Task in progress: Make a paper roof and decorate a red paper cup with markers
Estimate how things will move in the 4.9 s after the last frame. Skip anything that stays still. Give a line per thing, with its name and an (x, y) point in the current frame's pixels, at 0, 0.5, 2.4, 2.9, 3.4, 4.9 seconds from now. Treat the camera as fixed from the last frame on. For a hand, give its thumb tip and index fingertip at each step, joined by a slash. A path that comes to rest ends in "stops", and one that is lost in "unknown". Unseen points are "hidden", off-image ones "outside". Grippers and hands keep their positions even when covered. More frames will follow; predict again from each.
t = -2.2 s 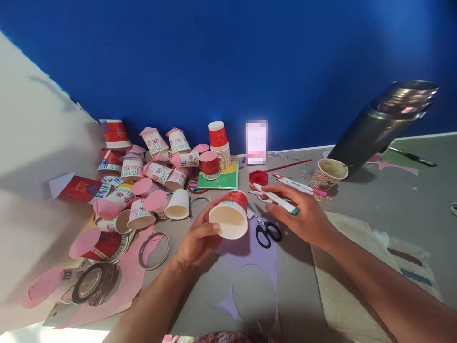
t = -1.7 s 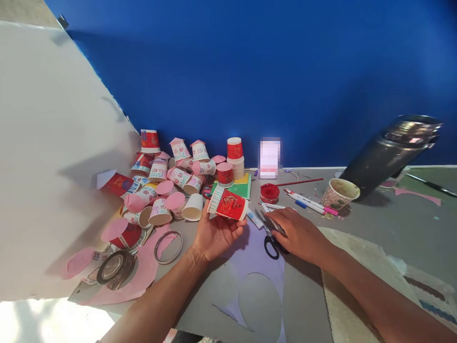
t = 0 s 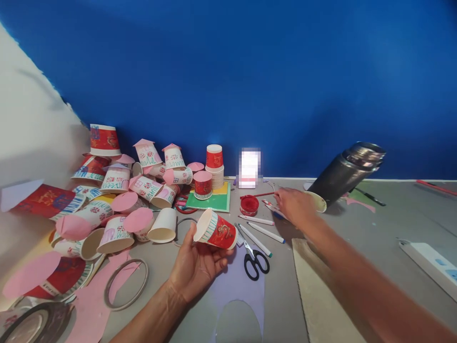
red paper cup with marker-drawn grass: (216, 231) (216, 233) hidden hidden (227, 231) (227, 231)
long red paintbrush: (270, 193) (266, 190) (439, 205) (446, 212) outside (391, 212)
right hand: (276, 199)/(277, 200) (267, 192)/(267, 190) (361, 188)/(348, 185) (376, 196)/(360, 193) (399, 197)/(378, 195) (338, 203)/(338, 209)

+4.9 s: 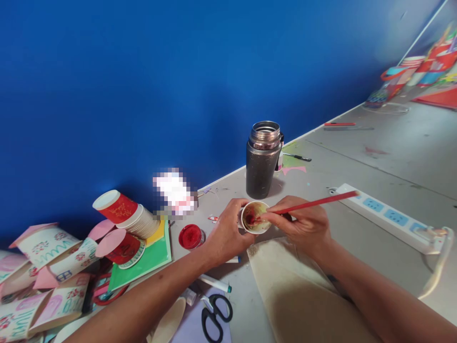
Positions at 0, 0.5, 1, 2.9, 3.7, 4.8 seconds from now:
long red paintbrush: (305, 206) (301, 196) (305, 192) (270, 171) (329, 181) (273, 300)
patterned paper cup with paint inside: (255, 218) (254, 210) (246, 199) (253, 205) (254, 226) (239, 312)
left hand: (259, 230)/(255, 207) (259, 223)/(253, 202) (251, 211)/(247, 192) unknown
right hand: (261, 214)/(265, 218) (270, 203)/(263, 209) (269, 196)/(262, 199) (256, 184)/(267, 196) (282, 205)/(283, 213) (237, 331)/(243, 332)

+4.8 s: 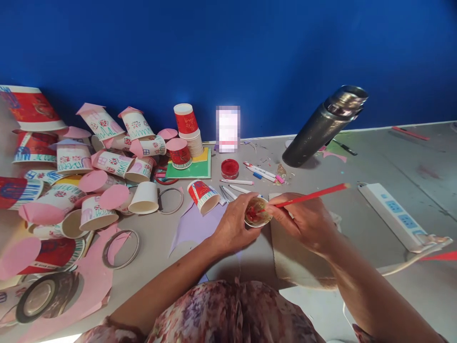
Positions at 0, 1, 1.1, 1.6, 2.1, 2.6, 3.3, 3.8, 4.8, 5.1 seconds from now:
long red paintbrush: (303, 198) (331, 240) (333, 221) (320, 195) (322, 188) (324, 216) (353, 228) (337, 231) (315, 190) (336, 189)
right hand: (270, 206)/(270, 211) (280, 226)/(272, 231) (283, 219)/(277, 227) (282, 204)/(284, 217) (286, 198)/(281, 212) (270, 210)/(274, 216) (286, 215)/(279, 217) (286, 219)/(277, 220) (283, 204)/(281, 216) (294, 201)/(291, 214)

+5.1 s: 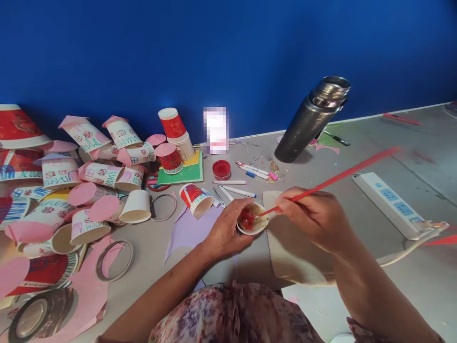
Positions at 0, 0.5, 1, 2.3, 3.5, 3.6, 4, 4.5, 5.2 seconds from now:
red paper cup with marker-drawn grass: (196, 200) (196, 200) (196, 200) (191, 194) (140, 200) (146, 201) (142, 211) (131, 214) (131, 216)
long red paintbrush: (323, 185) (377, 175) (371, 127) (323, 142) (218, 196) (210, 202) (205, 207) (209, 178) (224, 188)
patterned paper cup with paint inside: (252, 219) (243, 206) (254, 161) (249, 148) stops
left hand: (257, 231)/(256, 202) (249, 218)/(245, 186) (255, 175)/(258, 146) (205, 200)/(189, 168) (180, 228)/(162, 189) (182, 229)/(165, 189) (181, 242)/(164, 188) (179, 226)/(158, 188) (178, 228)/(160, 189)
right hand: (282, 200)/(280, 213) (323, 176)/(313, 189) (312, 132)/(305, 147) (305, 135)/(298, 146) (198, 197)/(195, 164) (192, 222)/(188, 171) (191, 233)/(180, 181) (216, 178)/(205, 165) (205, 189)/(207, 194)

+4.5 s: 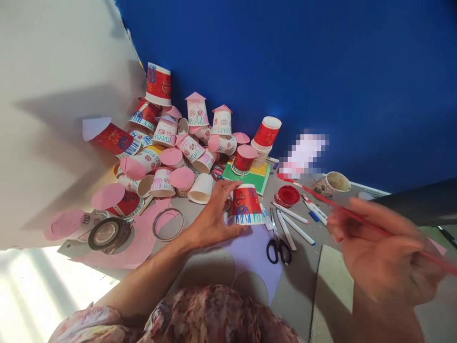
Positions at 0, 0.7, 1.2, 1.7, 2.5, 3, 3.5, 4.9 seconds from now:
red paper cup with marker-drawn grass: (248, 205) (249, 209) (253, 212) (257, 214) (261, 215) (264, 217) (268, 217) (284, 213)
long red paintbrush: (364, 221) (365, 238) (366, 232) (371, 229) (376, 232) (380, 233) (392, 232) (453, 231)
left hand: (247, 227)/(247, 182) (245, 229)/(249, 185) (247, 233)/(253, 187) (243, 233)/(254, 189) (243, 233)/(255, 189) (244, 234)/(257, 191) (243, 233)/(256, 190) (251, 234)/(252, 187)
right hand: (401, 236)/(357, 202) (327, 221)/(321, 225) (329, 219)/(325, 224) (340, 216)/(334, 220) (337, 219)/(331, 223) (333, 220)/(326, 226) (348, 218)/(340, 224) (386, 211)/(368, 218)

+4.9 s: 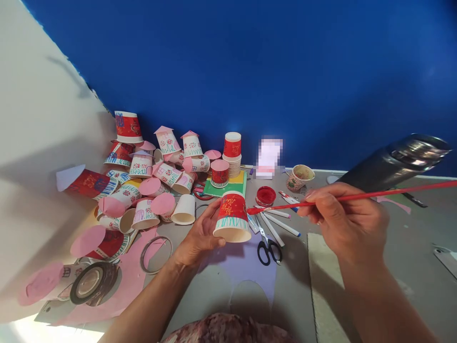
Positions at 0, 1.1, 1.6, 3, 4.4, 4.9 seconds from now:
red paper cup with marker-drawn grass: (232, 216) (224, 211) (227, 213) (226, 209) (241, 232) (241, 229)
long red paintbrush: (351, 197) (343, 203) (344, 200) (336, 211) (276, 236) (289, 240)
left hand: (227, 244)/(226, 200) (210, 222)/(236, 218) (214, 222)/(237, 219) (212, 218)/(238, 218) (239, 255)/(232, 208) (235, 266)/(231, 204)
right hand: (312, 194)/(305, 203) (294, 200)/(289, 210) (295, 196)/(290, 204) (283, 206)/(279, 213) (251, 256)/(244, 202) (258, 261)/(249, 201)

